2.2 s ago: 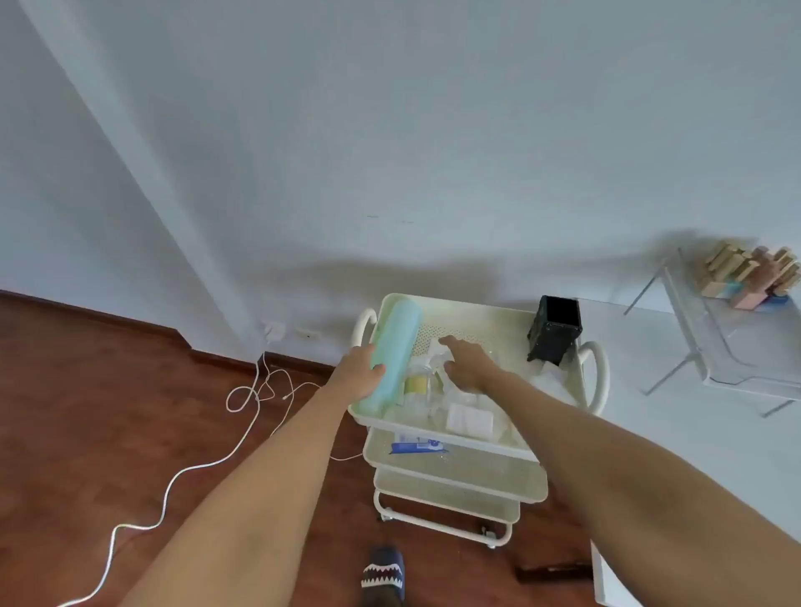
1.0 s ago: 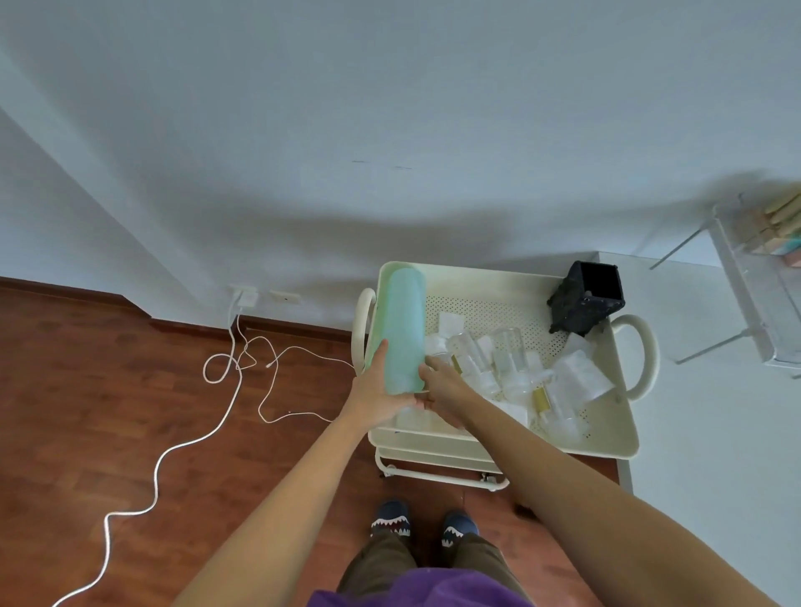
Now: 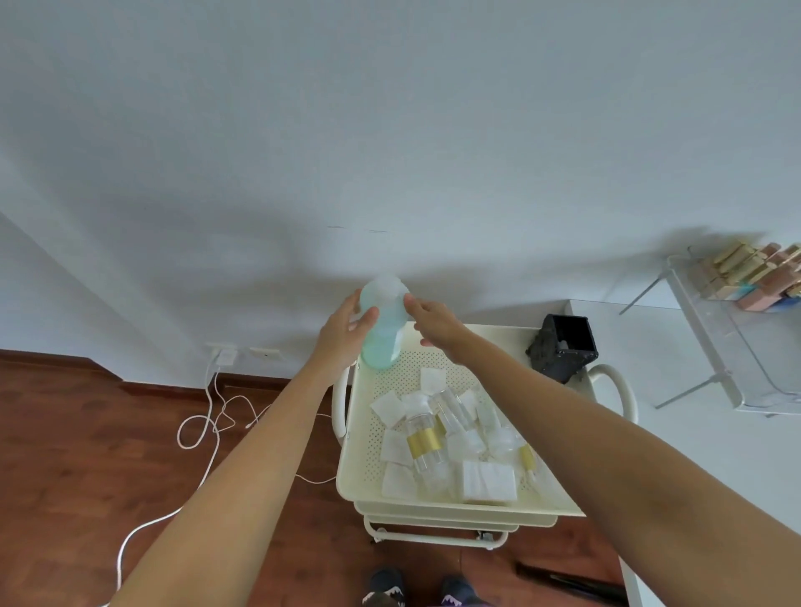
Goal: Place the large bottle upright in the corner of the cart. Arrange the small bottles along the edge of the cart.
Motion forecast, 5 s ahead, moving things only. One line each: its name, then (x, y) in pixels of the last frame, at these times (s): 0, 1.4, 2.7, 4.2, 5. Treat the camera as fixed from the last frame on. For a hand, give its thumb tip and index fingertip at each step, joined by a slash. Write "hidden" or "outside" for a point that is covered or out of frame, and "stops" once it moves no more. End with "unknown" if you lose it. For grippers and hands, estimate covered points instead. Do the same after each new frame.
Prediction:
small clear bottle: (457, 423) (457, 423) (435, 335) (417, 337) (417, 337)
small bottle with gold label: (425, 444) hidden (467, 340) (446, 341) (446, 341)
small clear bottle: (497, 426) (497, 426) (497, 426) (494, 399) (485, 339)
small bottle with gold label: (534, 466) (534, 466) (534, 466) (538, 454) (522, 355)
left hand: (378, 305)/(369, 286) (411, 474)/(439, 457) (431, 341)/(431, 320) (488, 434)/(514, 432) (497, 358)/(492, 325)
right hand: (406, 294)/(401, 304) (453, 451)/(476, 445) (465, 345)/(475, 320) (537, 490)/(568, 459) (541, 364)/(535, 337)

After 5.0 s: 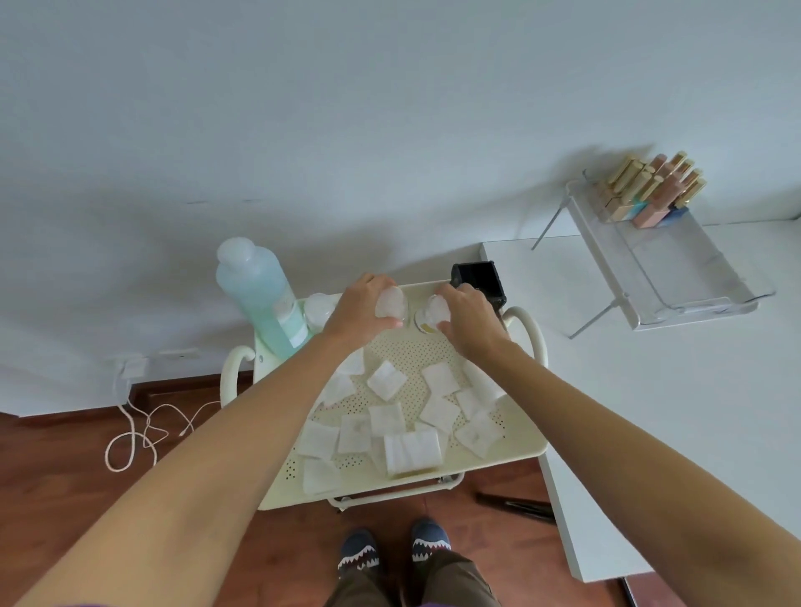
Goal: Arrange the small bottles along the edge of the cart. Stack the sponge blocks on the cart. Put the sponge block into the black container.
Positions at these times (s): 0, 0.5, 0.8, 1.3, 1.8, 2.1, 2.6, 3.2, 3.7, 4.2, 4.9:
small bottle with gold label: (434, 313) (415, 310) (413, 306) (420, 299) stops
white sponge block: (413, 452) (413, 452) (413, 452) (413, 452) (414, 453) (422, 456) (402, 341) (403, 337) stops
white sponge block: (484, 380) (484, 380) (484, 380) (484, 380) (483, 378) (482, 378) (449, 342) (424, 338) (422, 339) (432, 338) (432, 338)
thin white square pad: (483, 345) (483, 345) (483, 345) (483, 345) (483, 345) (483, 345) (483, 345) (483, 345) (483, 345) (483, 345) (464, 363)
left hand: (403, 324)/(393, 289) (395, 315)/(393, 282) (394, 311)/(389, 275) (404, 377)/(395, 344) (417, 465)/(398, 443) (415, 463)/(405, 437) (407, 361)/(389, 324) (406, 356)/(401, 317) (402, 357)/(399, 321) (367, 378)/(368, 363) (381, 383)/(375, 379)
right hand: (449, 321)/(440, 293) (432, 314)/(413, 286) (432, 314)/(411, 281) (477, 366)/(477, 338) (490, 398)/(491, 358) (494, 402)/(475, 362) (454, 361)/(464, 327) (434, 353)/(422, 318) (430, 352)/(423, 330) (499, 359)/(476, 340) (472, 359)/(470, 348)

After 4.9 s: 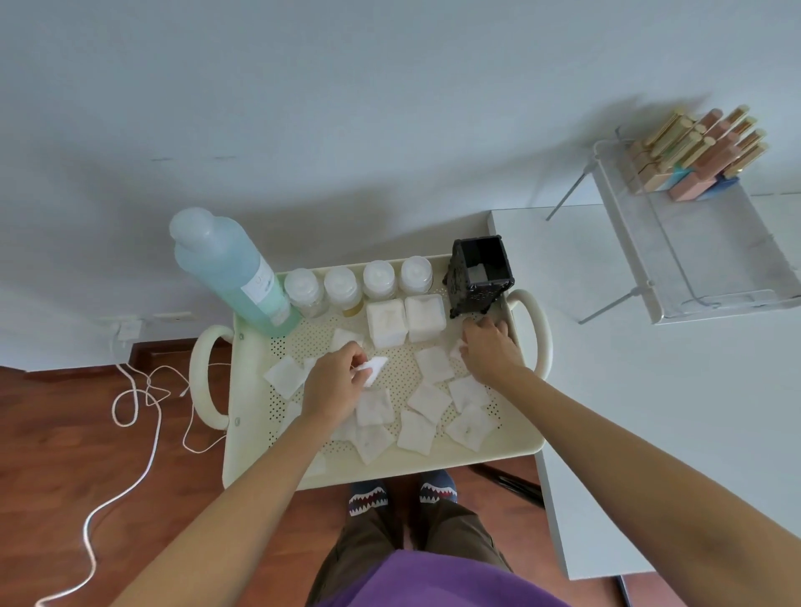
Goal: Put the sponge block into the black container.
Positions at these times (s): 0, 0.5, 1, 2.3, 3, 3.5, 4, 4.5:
thin white square pad: (372, 369) (464, 291) (488, 263) hidden hidden hidden hidden hidden
thin white square pad: (461, 347) (509, 290) (513, 243) hidden hidden hidden hidden hidden
thin white square pad: (345, 340) (345, 340) (345, 340) (354, 353) (375, 296) (491, 257) hidden hidden
thin white square pad: (434, 364) (434, 364) (434, 364) (431, 361) (471, 329) (537, 264) (479, 258) hidden
left hand: (368, 367)/(362, 363) (454, 289)/(453, 285) (469, 254)/(483, 250) (348, 351)/(339, 341) (370, 303)/(349, 298) (473, 255)/(480, 250) (452, 257)/(453, 243) (432, 380)/(429, 371)
right hand: (470, 343)/(469, 331) (524, 284)/(518, 285) (537, 240)/(529, 237) (438, 354)/(455, 344) (482, 321)/(493, 319) (558, 262)/(550, 260) (496, 247)/(484, 247) (486, 321)/(473, 320)

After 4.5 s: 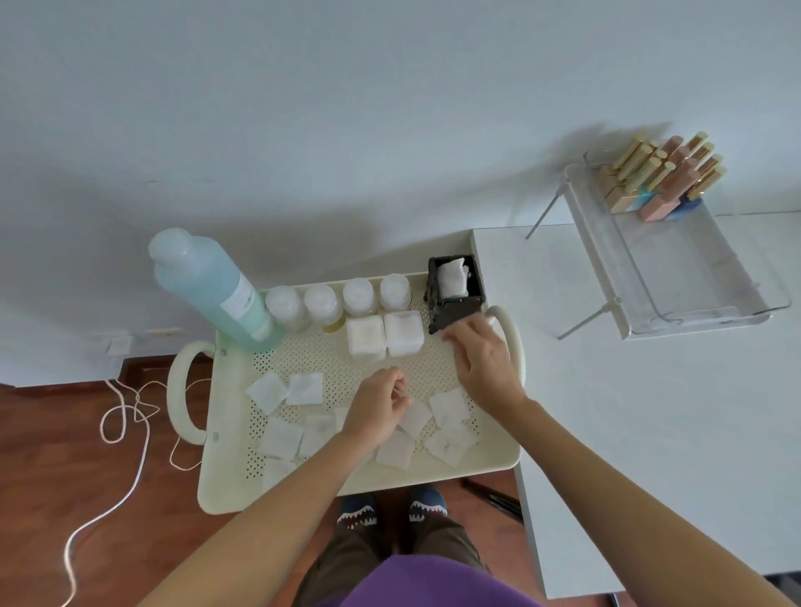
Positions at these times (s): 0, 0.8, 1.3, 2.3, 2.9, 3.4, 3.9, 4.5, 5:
thin white square pad: (414, 417) (410, 407) (437, 320) hidden hidden hidden hidden hidden hidden
thin white square pad: (449, 407) (446, 406) (457, 358) (451, 276) hidden hidden hidden hidden hidden
thin white square pad: (396, 449) (396, 449) (396, 449) (396, 449) (396, 449) (404, 447) (419, 345) (462, 279) (450, 280)
thin white square pad: (451, 442) (451, 442) (451, 442) (451, 442) (451, 442) (442, 427) (452, 395) (509, 263) (471, 274)
left hand: (410, 396)/(408, 387) (406, 405)/(402, 391) (420, 312)/(430, 306) (416, 293)/(421, 282) (397, 452)/(392, 423) (397, 453)/(395, 447) (420, 359)/(406, 352) (445, 278)/(452, 269) (436, 276)/(444, 261)
right hand: (460, 338)/(448, 336) (465, 403)/(458, 401) (473, 365)/(463, 356) (464, 272)/(457, 262) (443, 375)/(435, 370) (453, 415)/(451, 410) (457, 372)/(458, 374) (517, 268)/(511, 252) (474, 280)/(466, 268)

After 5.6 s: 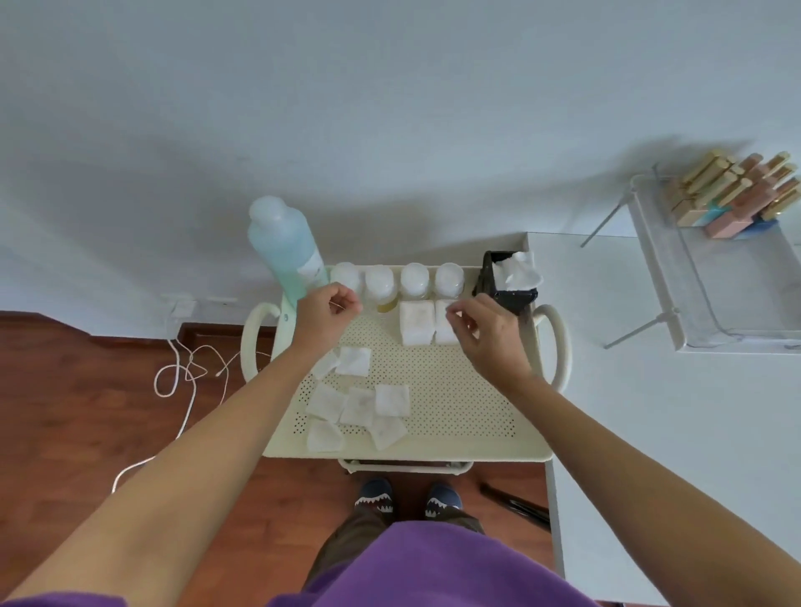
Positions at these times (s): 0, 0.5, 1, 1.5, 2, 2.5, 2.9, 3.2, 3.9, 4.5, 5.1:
thin white square pad: (354, 362) (360, 363) (359, 364) (463, 296) (514, 267) (508, 270) hidden hidden hidden hidden hidden
thin white square pad: (392, 400) (389, 399) (405, 391) (505, 323) (549, 269) (518, 271) hidden hidden hidden hidden hidden
thin white square pad: (359, 407) (359, 407) (359, 407) (359, 407) (359, 407) (359, 407) (359, 407) (359, 407) (369, 404) (428, 322) (519, 268)
thin white square pad: (386, 431) (386, 431) (386, 431) (386, 431) (386, 431) (386, 431) (386, 431) (386, 431) (390, 418) (473, 355) (557, 265)
left hand: (357, 307)/(356, 304) (353, 366)/(357, 336) (362, 360)/(355, 351) (454, 295)/(460, 289) (489, 266)/(517, 257) (495, 275)/(500, 263) (487, 273)/(490, 257) (390, 316)/(389, 315) (363, 410)/(359, 399) (426, 329)/(417, 309) (494, 269)/(514, 265)
right hand: (455, 313)/(454, 313) (395, 400)/(394, 376) (409, 398)/(422, 394) (515, 326)/(515, 327) (563, 274)/(564, 262) (522, 275)/(522, 262) (517, 266)/(523, 257) (448, 336)/(452, 339) (396, 413)/(403, 408) (482, 352)/(488, 355) (571, 269)/(565, 258)

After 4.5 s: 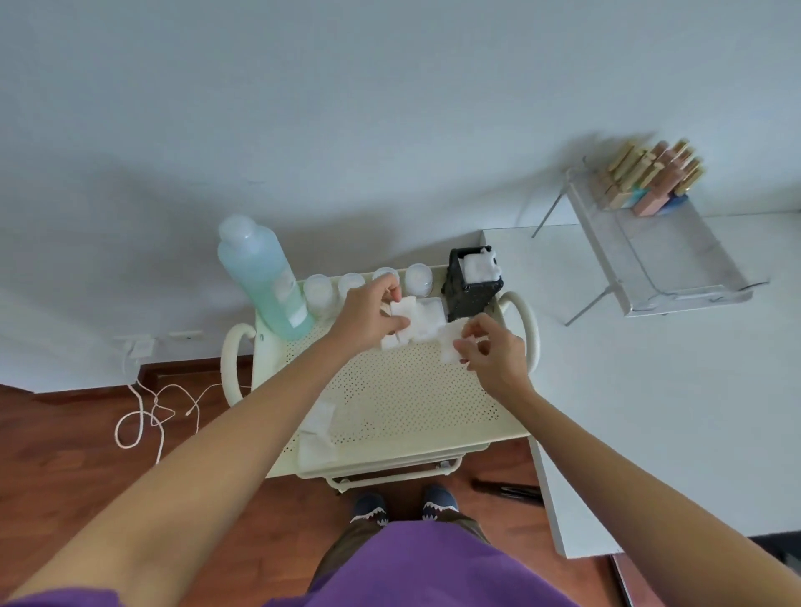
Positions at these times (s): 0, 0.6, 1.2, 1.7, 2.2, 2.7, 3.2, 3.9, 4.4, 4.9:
thin white square pad: (408, 318) (480, 262) (471, 269) hidden hidden hidden hidden hidden hidden hidden
thin white square pad: (454, 342) (512, 254) (479, 269) hidden hidden hidden hidden hidden hidden hidden
thin white square pad: (299, 372) (299, 372) (299, 372) (299, 372) (311, 373) (311, 411) (318, 444) (464, 257) (486, 257) (478, 269)
thin white square pad: (319, 417) (319, 417) (319, 417) (319, 417) (319, 417) (344, 387) (407, 380) (488, 259) (496, 255) (482, 270)
thin white square pad: (315, 449) (315, 449) (315, 449) (315, 449) (315, 449) (315, 449) (323, 453) (465, 259) (487, 258) (478, 270)
left hand: (406, 325)/(395, 307) (461, 263)/(478, 257) (468, 265)/(472, 261) (316, 313)/(320, 315) (299, 374)/(301, 355) (309, 408)/(310, 399) (319, 444)/(319, 439) (453, 262)/(463, 261) (472, 263)/(475, 255) (474, 269)/(470, 259)
right hand: (461, 340)/(467, 341) (529, 254)/(523, 245) (489, 267)/(481, 262) (411, 316)/(411, 315) (325, 407)/(332, 394) (356, 385)/(359, 386) (416, 377)/(408, 368) (507, 256)/(502, 248) (514, 244)/(508, 234) (490, 260)/(480, 252)

